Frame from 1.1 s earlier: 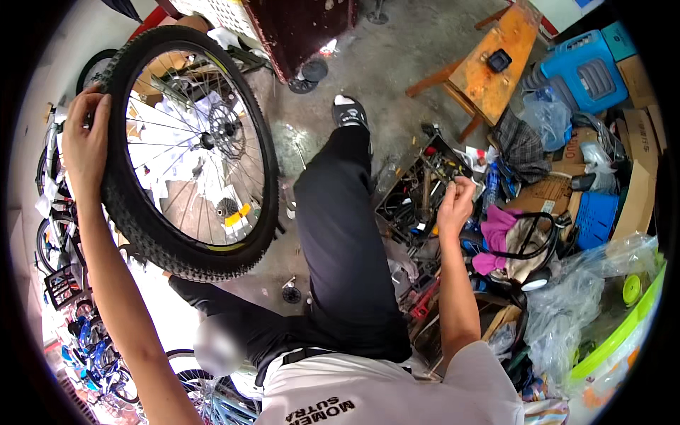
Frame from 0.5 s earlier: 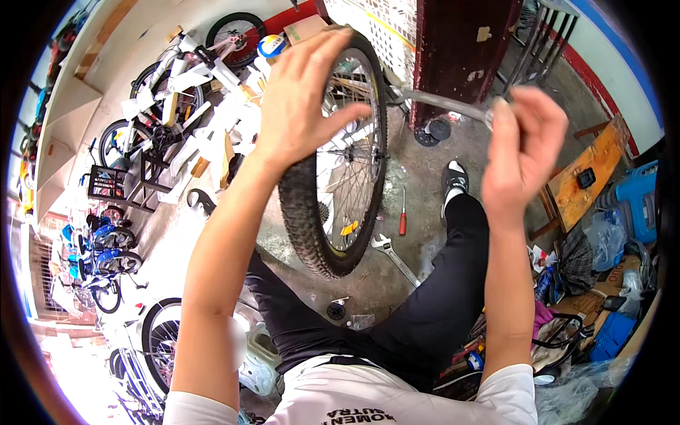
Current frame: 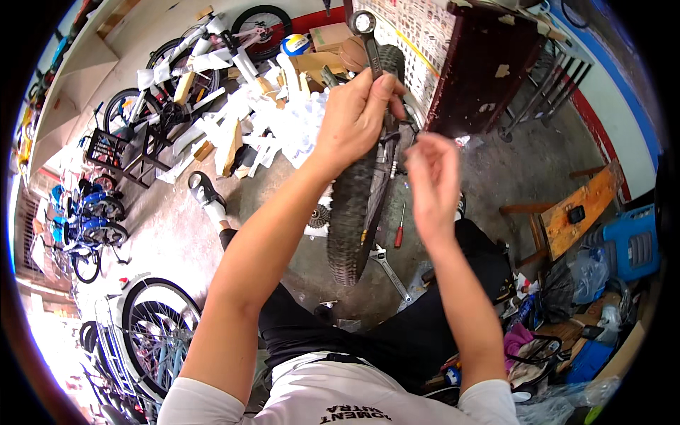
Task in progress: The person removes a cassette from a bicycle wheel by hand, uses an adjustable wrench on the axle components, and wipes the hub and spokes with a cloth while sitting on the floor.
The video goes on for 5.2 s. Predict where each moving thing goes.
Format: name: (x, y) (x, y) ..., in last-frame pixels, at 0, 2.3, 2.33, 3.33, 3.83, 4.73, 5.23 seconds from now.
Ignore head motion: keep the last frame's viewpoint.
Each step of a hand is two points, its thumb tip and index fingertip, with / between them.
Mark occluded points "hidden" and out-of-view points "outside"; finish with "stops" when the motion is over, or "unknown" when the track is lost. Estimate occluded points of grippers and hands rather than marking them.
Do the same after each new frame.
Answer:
bicycle wheel with knobby tire: (367, 165) (358, 164) (356, 163) (368, 162) (353, 162) (357, 160) (358, 174)
silver combination wrench: (372, 51) (311, 36) (309, 37) (350, 41) (361, 65) (400, 72) (425, 76)
dark adjustable wrench: hidden hidden hidden (506, 282) (547, 237) (412, 214) (413, 218)
left hand: (389, 78)/(393, 92) (314, 57)/(310, 52) (312, 56)/(309, 52) (335, 63)/(329, 59) (341, 76)/(342, 67) (355, 88)/(356, 78) (377, 86)/(376, 79)
right hand: (413, 157)/(422, 138) (483, 306)/(484, 300) (480, 306)/(481, 299) (505, 291)/(504, 288) (574, 211)/(560, 206) (414, 177)/(409, 186) (404, 189)/(403, 193)

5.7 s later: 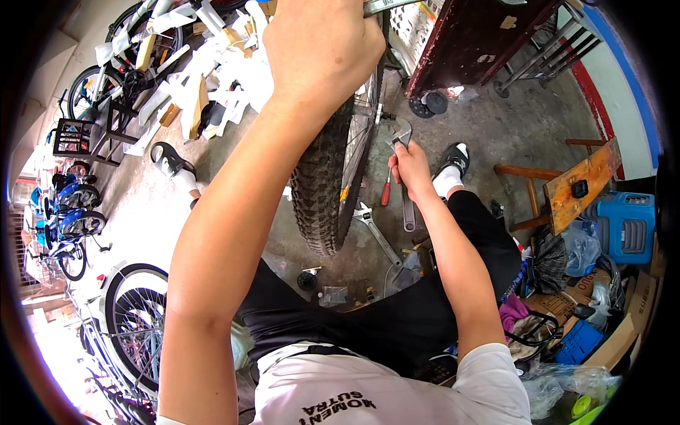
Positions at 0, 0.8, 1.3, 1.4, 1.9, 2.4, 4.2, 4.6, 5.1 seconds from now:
bicycle wheel with knobby tire: (336, 136) (343, 142) (348, 141) (349, 142) (356, 145) (372, 150) (345, 110) (405, 117) (428, 118)
silver combination wrench: (391, 3) (417, 15) (415, 16) (417, 17) (412, 22) (456, 28) (326, 2) (348, 97) (358, 154)
dark adjustable wrench: (405, 175) (397, 133) (398, 131) (398, 131) (396, 129) (397, 129) (390, 131) (403, 132) (420, 135)
left hand: (352, 10)/outside (373, 18)/(378, 8) (380, 17)/(382, 8) (382, 18)/(384, 9) (389, 20)/(394, 8) (402, 30)/(405, 21) (312, 1)/(320, 8) (302, 168)/(308, 173) (354, 171)/(353, 176)
right hand: (396, 143)/(394, 152) (395, 136)/(402, 142) (392, 135)/(404, 138) (393, 134)/(405, 137) (393, 135)/(403, 138) (394, 138)/(402, 142) (377, 139)/(391, 144) (394, 148)/(403, 152) (408, 150)/(415, 151)

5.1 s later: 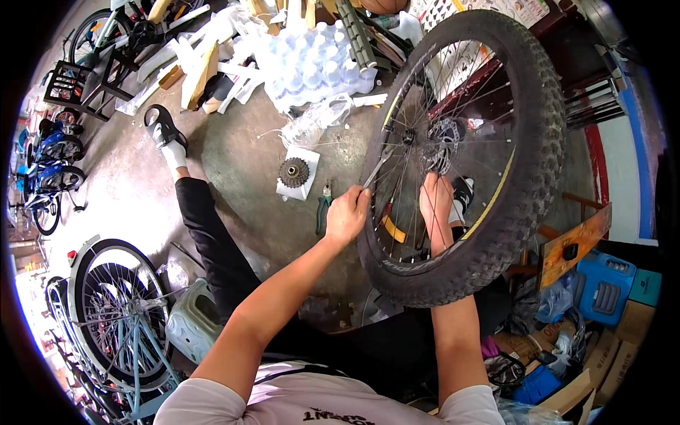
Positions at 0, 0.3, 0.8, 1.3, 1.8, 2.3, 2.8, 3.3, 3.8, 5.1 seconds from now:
bicycle wheel with knobby tire: (452, 152) (452, 153) (454, 153) (451, 153) (453, 154) (446, 149) (437, 144) (442, 145) (446, 154) (449, 155)
silver combination wrench: (374, 173) (374, 159) (376, 153) (379, 149) (376, 156) (374, 156) (370, 156) (379, 87) (373, 105) (381, 117)
dark adjustable wrench: (439, 167) (439, 167) (440, 168) (438, 166) (436, 166) (433, 161) (428, 157) (431, 158) (430, 163) (431, 171)
left hand: (366, 191)/(362, 195) (366, 179)/(364, 180) (371, 171)/(367, 176) (372, 167)/(369, 172) (367, 177)/(368, 181) (364, 173)/(363, 187) (363, 178)/(360, 185) (388, 99)/(382, 97) (370, 110)/(369, 106) (388, 102)/(381, 107)
right hand: (423, 179)/(430, 182) (425, 183)/(429, 185) (426, 174)/(429, 181) (423, 181)/(429, 179) (426, 173)/(431, 180) (426, 166)/(428, 171) (421, 158)/(428, 164) (419, 159)/(427, 164) (420, 160)/(427, 165) (423, 170)/(425, 174)

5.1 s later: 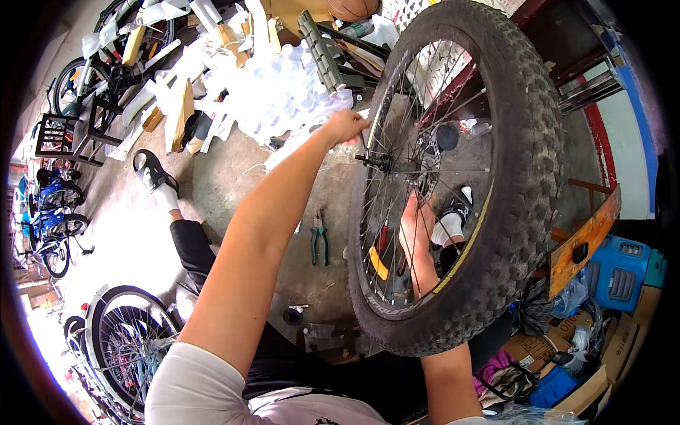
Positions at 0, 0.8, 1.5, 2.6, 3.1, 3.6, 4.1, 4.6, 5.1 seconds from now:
bicycle wheel with knobby tire: (441, 173) (437, 166) (440, 166) (463, 179) (469, 190) (468, 192) (450, 179) (442, 164) (451, 170)
silver combination wrench: (362, 141) (303, 261) (287, 267) (288, 275) stops
dark adjustable wrench: (423, 193) (428, 182) (433, 187) (455, 205) (450, 205) (444, 206) (439, 206) (433, 178) (433, 184)
small clear plastic bag: hidden hidden hidden hidden (252, 44) (248, 43) (206, 25) (215, 80) (376, 124)
left hand: (370, 123)/(364, 128) (304, 270)/(297, 273) (291, 272)/(286, 270) (231, 130)/(226, 127) (259, 58)/(260, 53) (268, 52)/(275, 40) (207, 12)/(202, 12) (222, 92)/(225, 99) (355, 165)/(367, 164)
right hand: (414, 194)/(418, 196) (421, 188)/(433, 188) (435, 187)/(431, 191) (450, 208)/(436, 221) (458, 223)/(450, 232) (465, 229)/(450, 238) (436, 209)/(424, 223) (422, 182)/(428, 185) (424, 186)/(427, 185)

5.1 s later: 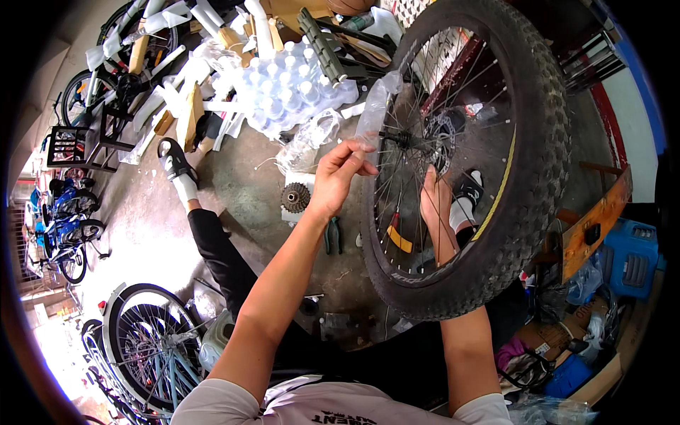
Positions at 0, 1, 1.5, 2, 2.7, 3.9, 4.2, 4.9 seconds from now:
small clear plastic bag: (375, 108) (384, 120) (396, 111) (397, 107) (396, 112) (414, 113) (408, 108) (385, 152)
left hand: (357, 149)/(369, 148) (385, 142)/(378, 115) (385, 137)/(379, 111) (386, 127)/(376, 129) (384, 138)/(383, 128) (380, 114)/(373, 118) (382, 131)/(383, 124) (385, 137)/(384, 123)

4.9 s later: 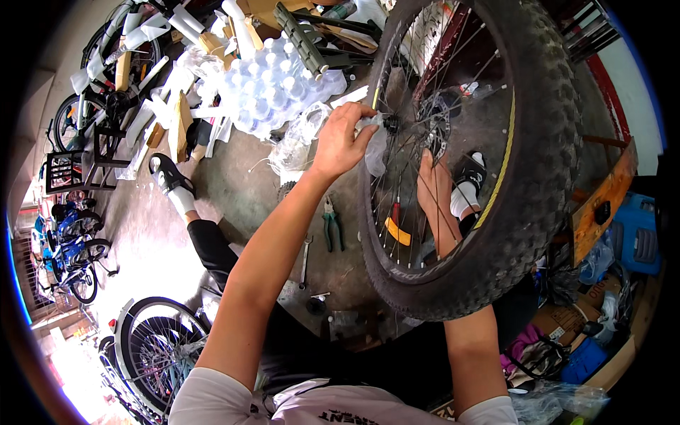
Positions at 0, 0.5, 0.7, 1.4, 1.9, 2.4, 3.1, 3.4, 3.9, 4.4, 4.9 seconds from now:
small clear plastic bag: (375, 145) (395, 94) (388, 92) (376, 144) (370, 114) (369, 146) (378, 95) (374, 136) (386, 145) (396, 92) (388, 88)
left hand: (373, 128)/(370, 114) (359, 109)/(355, 100) (371, 121)/(370, 109) (370, 107)/(366, 102) (371, 118)/(367, 108) (366, 132)/(368, 109) (367, 128)/(372, 113) (373, 116)/(366, 116) (365, 126)/(363, 110) (374, 117)/(365, 122) (373, 115)/(367, 128)

